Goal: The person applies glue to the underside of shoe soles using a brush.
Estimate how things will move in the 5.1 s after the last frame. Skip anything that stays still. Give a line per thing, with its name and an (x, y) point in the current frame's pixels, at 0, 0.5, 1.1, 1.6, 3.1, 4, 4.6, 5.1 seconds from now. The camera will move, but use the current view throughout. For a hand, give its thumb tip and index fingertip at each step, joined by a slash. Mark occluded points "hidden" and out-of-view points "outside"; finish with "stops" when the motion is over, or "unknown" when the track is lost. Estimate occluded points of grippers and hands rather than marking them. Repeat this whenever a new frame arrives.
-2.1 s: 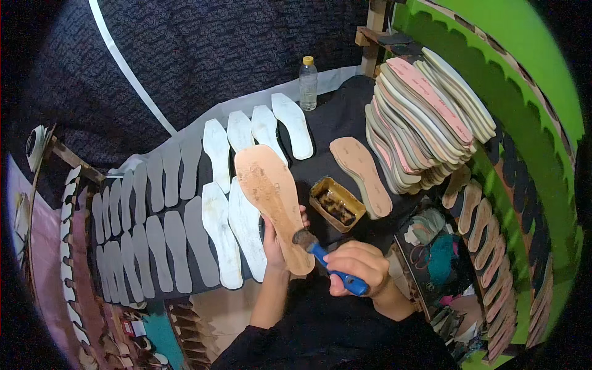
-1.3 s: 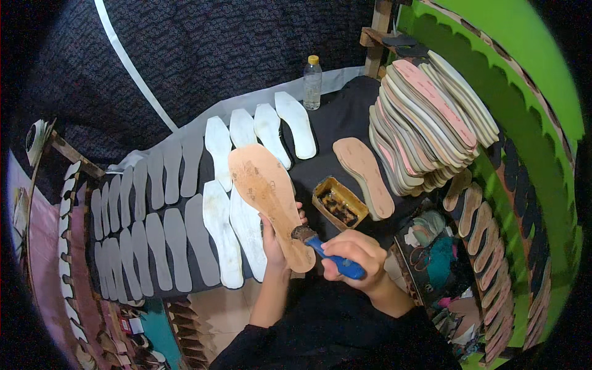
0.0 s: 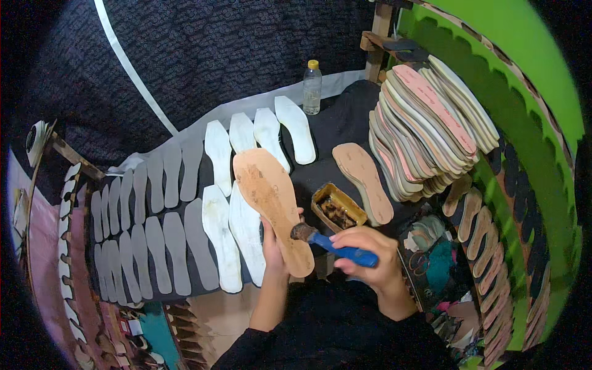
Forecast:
tan insole: (275, 209) (276, 210) (274, 211) (281, 206) (273, 206) (302, 211) (314, 215) (309, 211)
blue-handled brush: (334, 246) (353, 210) (358, 216) (346, 237) (325, 253) (335, 225) (354, 218) (359, 252)
left hand: (260, 218)/(287, 203) (259, 218)/(288, 202) (258, 220)/(291, 205) (264, 221)/(297, 207) (258, 216)/(290, 198) (284, 221)/(308, 210) (298, 226)/(308, 206) (292, 221)/(303, 202)
right hand: (331, 269)/(338, 243) (352, 211)/(361, 203) (354, 215)/(362, 210) (345, 255)/(356, 233) (322, 270)/(331, 255) (326, 259)/(344, 229) (344, 252)/(362, 222) (359, 257)/(367, 250)

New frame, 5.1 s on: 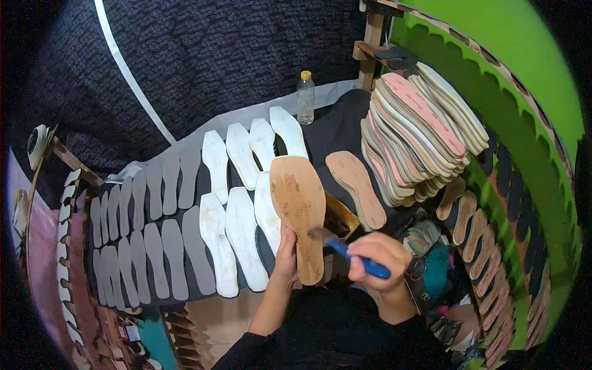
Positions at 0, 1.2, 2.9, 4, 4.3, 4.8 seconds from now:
tan insole: (302, 216) (316, 220) (308, 216) (298, 222) (292, 221) (289, 219)
blue-handled brush: (348, 253) (353, 206) (343, 249) (312, 217) (308, 214) (324, 204)
left hand: (285, 226)/(296, 209) (298, 227)/(304, 209) (288, 224)/(302, 208) (286, 231)/(284, 212) (280, 230)/(276, 211) (275, 229)/(273, 210)
right hand: (348, 257)/(355, 251) (345, 253)/(360, 208) (343, 283)/(344, 261) (312, 258)/(314, 230) (311, 260)/(311, 229) (326, 242)/(331, 211)

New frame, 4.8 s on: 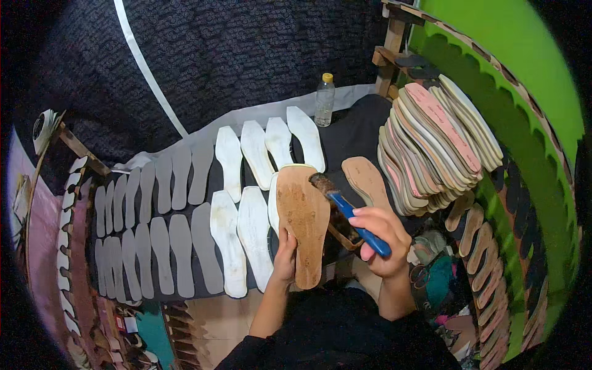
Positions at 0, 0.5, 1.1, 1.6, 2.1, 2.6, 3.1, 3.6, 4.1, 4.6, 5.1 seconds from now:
tan insole: (304, 223) (299, 221) (286, 222) (286, 224) (292, 225) (346, 217) (451, 244) (531, 287) (536, 294) (536, 292) (538, 288)
blue-handled brush: (350, 214) (343, 273) (354, 296) (349, 231) (351, 243) (350, 239) stops
left hand: (290, 233)/(288, 213) (285, 229)/(289, 210) (271, 227)/(284, 215) (269, 226)/(293, 218) (274, 226)/(300, 214) (332, 225)/(340, 205) (436, 257)/(435, 235) (498, 286)/(503, 269) (488, 285)/(494, 284) (483, 286)/(488, 288) (467, 290)/(467, 290)
right hand: (347, 251)/(355, 221) (346, 295)/(343, 273) (353, 312)/(350, 294) (352, 248)/(352, 235) (357, 262)/(353, 244) (398, 284)/(418, 256) (449, 306)/(479, 282) (507, 321)/(521, 323) (522, 311)/(530, 316) (522, 307)/(534, 313) (512, 290)/(528, 285)

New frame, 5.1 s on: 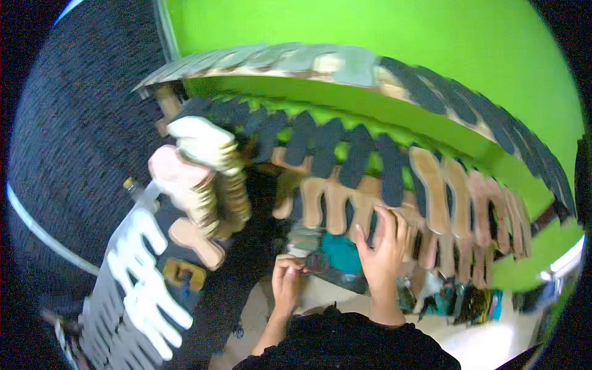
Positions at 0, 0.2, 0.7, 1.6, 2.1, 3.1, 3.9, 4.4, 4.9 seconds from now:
blue-handled brush: (183, 284) (183, 284) (183, 284) (183, 284) (183, 284) (184, 280) (135, 290) (158, 322) (129, 278)
tan insole: (196, 242) (196, 242) (194, 244) (162, 241) (155, 291) (162, 302) (180, 295) (171, 298) (178, 292)
left hand: (291, 268)/(295, 268) (237, 290)/(242, 287) (155, 310)/(160, 311) (140, 293)/(144, 281) (136, 302)/(148, 282) (142, 311)/(153, 295) (158, 308)/(173, 293) (153, 309)/(167, 294) (156, 304)/(176, 292)
right hand: (360, 229)/(379, 208) (292, 241)/(299, 219) (207, 265)/(204, 249) (172, 275)/(172, 248) (171, 316)/(159, 287) (198, 283)/(187, 278) (146, 312)/(138, 293) (163, 334)/(161, 315) (134, 292)/(132, 276)

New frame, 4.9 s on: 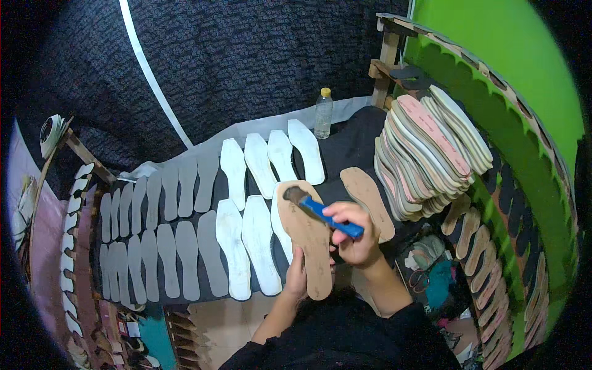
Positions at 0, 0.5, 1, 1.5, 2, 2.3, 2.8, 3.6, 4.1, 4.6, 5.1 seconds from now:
blue-handled brush: (324, 212) (323, 287) (314, 279) (320, 279) (323, 286) (323, 278) (319, 266) (326, 286) (320, 284) (312, 278) (304, 259)
tan insole: (308, 237) (287, 230) (272, 231) (262, 232) (258, 236) (260, 235) (269, 233) (262, 234) (258, 234) (270, 236) (272, 234)
left hand: (292, 244)/(326, 243) (273, 236)/(302, 230) (259, 236)/(287, 226) (250, 240)/(276, 227) (246, 243)/(272, 229) (247, 244)/(273, 229) (255, 241)/(284, 228) (248, 241)/(277, 228) (245, 243)/(271, 228) (258, 243)/(286, 231) (258, 242)/(287, 232)
right hand: (328, 237)/(340, 216) (330, 314)/(337, 292) (323, 312)/(327, 290) (325, 312)/(331, 291) (329, 313)/(332, 290) (332, 306)/(337, 284) (329, 297)/(337, 275) (335, 302)/(341, 284) (330, 304)/(334, 286) (325, 293)/(330, 277) (316, 278)/(323, 261)

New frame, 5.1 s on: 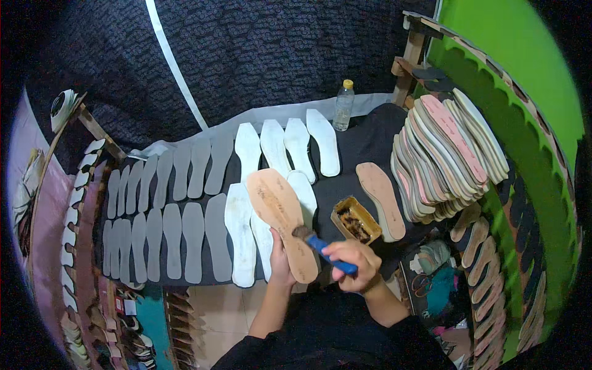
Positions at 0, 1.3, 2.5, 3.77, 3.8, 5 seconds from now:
blue-handled brush: (325, 250) (342, 219) (334, 269) (352, 222) (350, 225) hidden
tan insole: (283, 222) (306, 225) (304, 226) (327, 232) (326, 233) (374, 223)
left hand: (268, 229)/(298, 222) (290, 234)/(311, 228) (291, 233)/(300, 219) (310, 238)/(320, 227) (307, 237)/(319, 227) (362, 232)/(384, 226)
right hand: (327, 271)/(335, 254) (348, 246)/(356, 217) (338, 286)/(342, 272) (360, 256)/(368, 241) (361, 258)/(368, 246) (406, 286)/(427, 256)

